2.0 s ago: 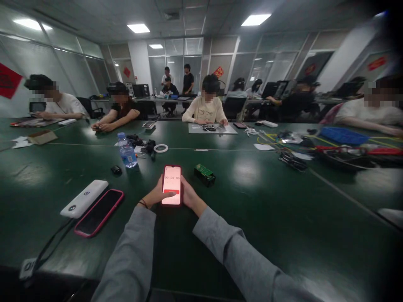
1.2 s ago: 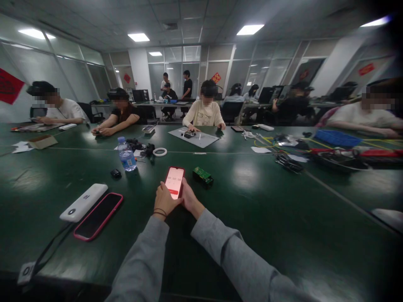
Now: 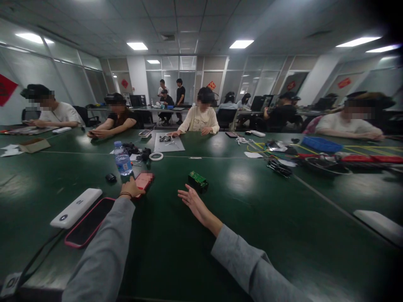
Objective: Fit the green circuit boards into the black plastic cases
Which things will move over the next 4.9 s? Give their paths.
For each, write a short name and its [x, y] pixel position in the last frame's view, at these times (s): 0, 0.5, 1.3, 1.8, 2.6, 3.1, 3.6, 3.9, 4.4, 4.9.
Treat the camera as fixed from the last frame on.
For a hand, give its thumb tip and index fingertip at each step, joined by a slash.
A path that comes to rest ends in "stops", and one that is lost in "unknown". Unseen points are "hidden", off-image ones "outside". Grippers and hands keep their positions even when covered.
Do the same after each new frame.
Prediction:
red smartphone with lit screen: [143, 183] [138, 184] [138, 184] [136, 183] [128, 185] stops
green circuit board: [198, 178] [198, 178] [198, 178] [198, 178] [198, 177] [196, 175] [188, 177] [185, 176] [184, 174] [191, 177]
black plastic case: [198, 184] [198, 184] [198, 184] [198, 184] [198, 183] [197, 180] [192, 178] [191, 178] [193, 179] [185, 181]
left hand: [144, 192]/[132, 179] [126, 176]/[127, 174] [136, 168]/[135, 163] [143, 185]/[129, 175] [192, 186]/[188, 182] [195, 179]/[196, 181] [188, 173]/[193, 175] [184, 173]/[190, 174] [188, 176]/[188, 173] [183, 175]/[183, 171]
right hand: [192, 191]/[186, 185] [192, 190]/[187, 185] [192, 188]/[187, 184] [192, 189]/[186, 186] [201, 189]/[206, 179] [198, 184]/[202, 176] [194, 186]/[192, 174] [190, 184]/[193, 172] [190, 186]/[195, 173] [193, 183]/[193, 174]

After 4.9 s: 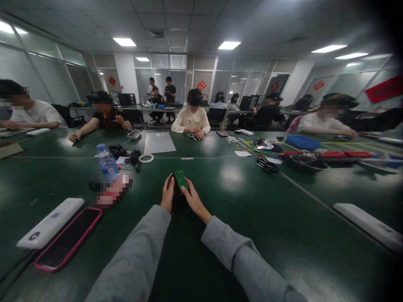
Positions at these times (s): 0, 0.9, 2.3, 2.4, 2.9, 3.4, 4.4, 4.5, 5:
left hand: [173, 179]/[174, 174] [178, 181]/[175, 176] [176, 181]/[176, 176] [176, 181]/[176, 176] [173, 180]/[182, 179] [171, 180]/[183, 180] [175, 180]/[177, 178] [173, 181]/[172, 177] [145, 182]/[139, 181]
right hand: [184, 188]/[184, 177] [184, 186]/[184, 185] [183, 187]/[183, 188] [183, 186]/[183, 188] [182, 187]/[183, 183] [180, 189]/[180, 186] [184, 187]/[188, 181] stops

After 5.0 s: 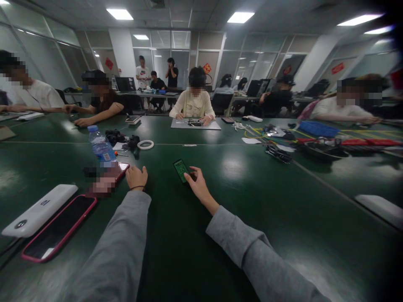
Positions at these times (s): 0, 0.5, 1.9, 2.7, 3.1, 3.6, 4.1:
left hand: [144, 168]/[137, 167] [142, 167]/[135, 165] [170, 175]/[170, 170] [112, 181]/[104, 175] [115, 186]/[106, 178] [115, 186]/[107, 178] [117, 182]/[98, 172]
right hand: [187, 174]/[191, 168] [187, 174]/[190, 168] [191, 171]/[192, 168] stops

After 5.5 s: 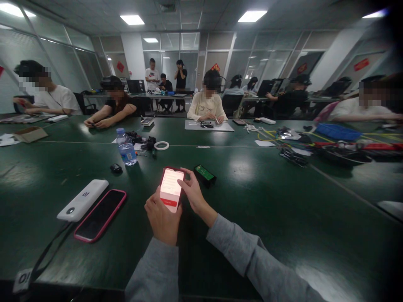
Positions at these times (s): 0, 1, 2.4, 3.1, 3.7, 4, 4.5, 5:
red smartphone with lit screen: [171, 190] [169, 190] [170, 190] [170, 186] [149, 166] [141, 170] [142, 170] [137, 173]
left hand: [176, 203]/[161, 187] [174, 202]/[156, 188] [175, 203]/[162, 189] [175, 200]/[158, 183] [156, 175]/[138, 163] [146, 176]/[131, 167] [153, 173]/[138, 163] [203, 170]/[198, 168]
right hand: [179, 181]/[182, 170] [176, 194]/[182, 167] [182, 189]/[183, 169] [183, 184]/[186, 167] [212, 189]/[210, 171] [217, 188]/[214, 170] [220, 180]/[221, 167] [208, 181]/[213, 171]

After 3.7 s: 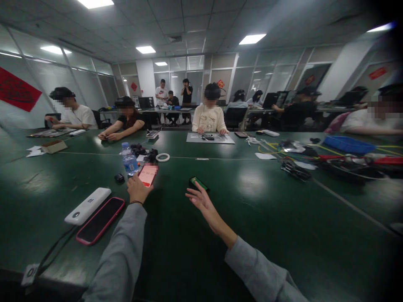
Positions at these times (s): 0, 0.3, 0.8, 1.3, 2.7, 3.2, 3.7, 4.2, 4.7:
red smartphone with lit screen: [147, 176] [140, 180] [141, 180] [137, 183] stops
green circuit board: [199, 185] [199, 185] [199, 185] [200, 186] hidden [194, 183] [193, 181] stops
black plastic case: [198, 186] [198, 186] [198, 186] [198, 187] [198, 177] [200, 178] [202, 176] stops
left hand: [152, 185]/[137, 173] [144, 185]/[131, 176] [149, 183]/[137, 173] [195, 181]/[191, 179] [192, 170]/[197, 171] [192, 171]/[195, 172] [188, 171]/[195, 173] [185, 171]/[195, 171] [185, 170]/[195, 171]
right hand: [195, 199]/[197, 182] [199, 197]/[199, 181] [205, 190]/[207, 179] [199, 192]/[204, 182] [197, 181]/[202, 172] [201, 180]/[204, 173] [206, 177]/[206, 170] [205, 179]/[208, 172] [210, 177]/[209, 172]

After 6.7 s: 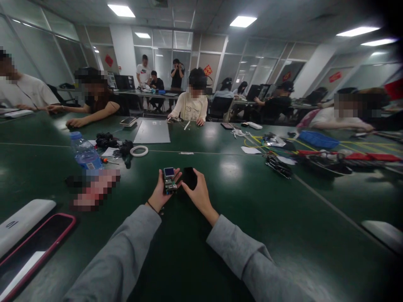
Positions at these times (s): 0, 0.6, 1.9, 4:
black plastic case: [189, 179] [184, 180] [192, 176] [283, 185]
right hand: [186, 183]/[194, 169] [185, 186]/[188, 172] [190, 181]/[200, 170] [283, 184]/[307, 180]

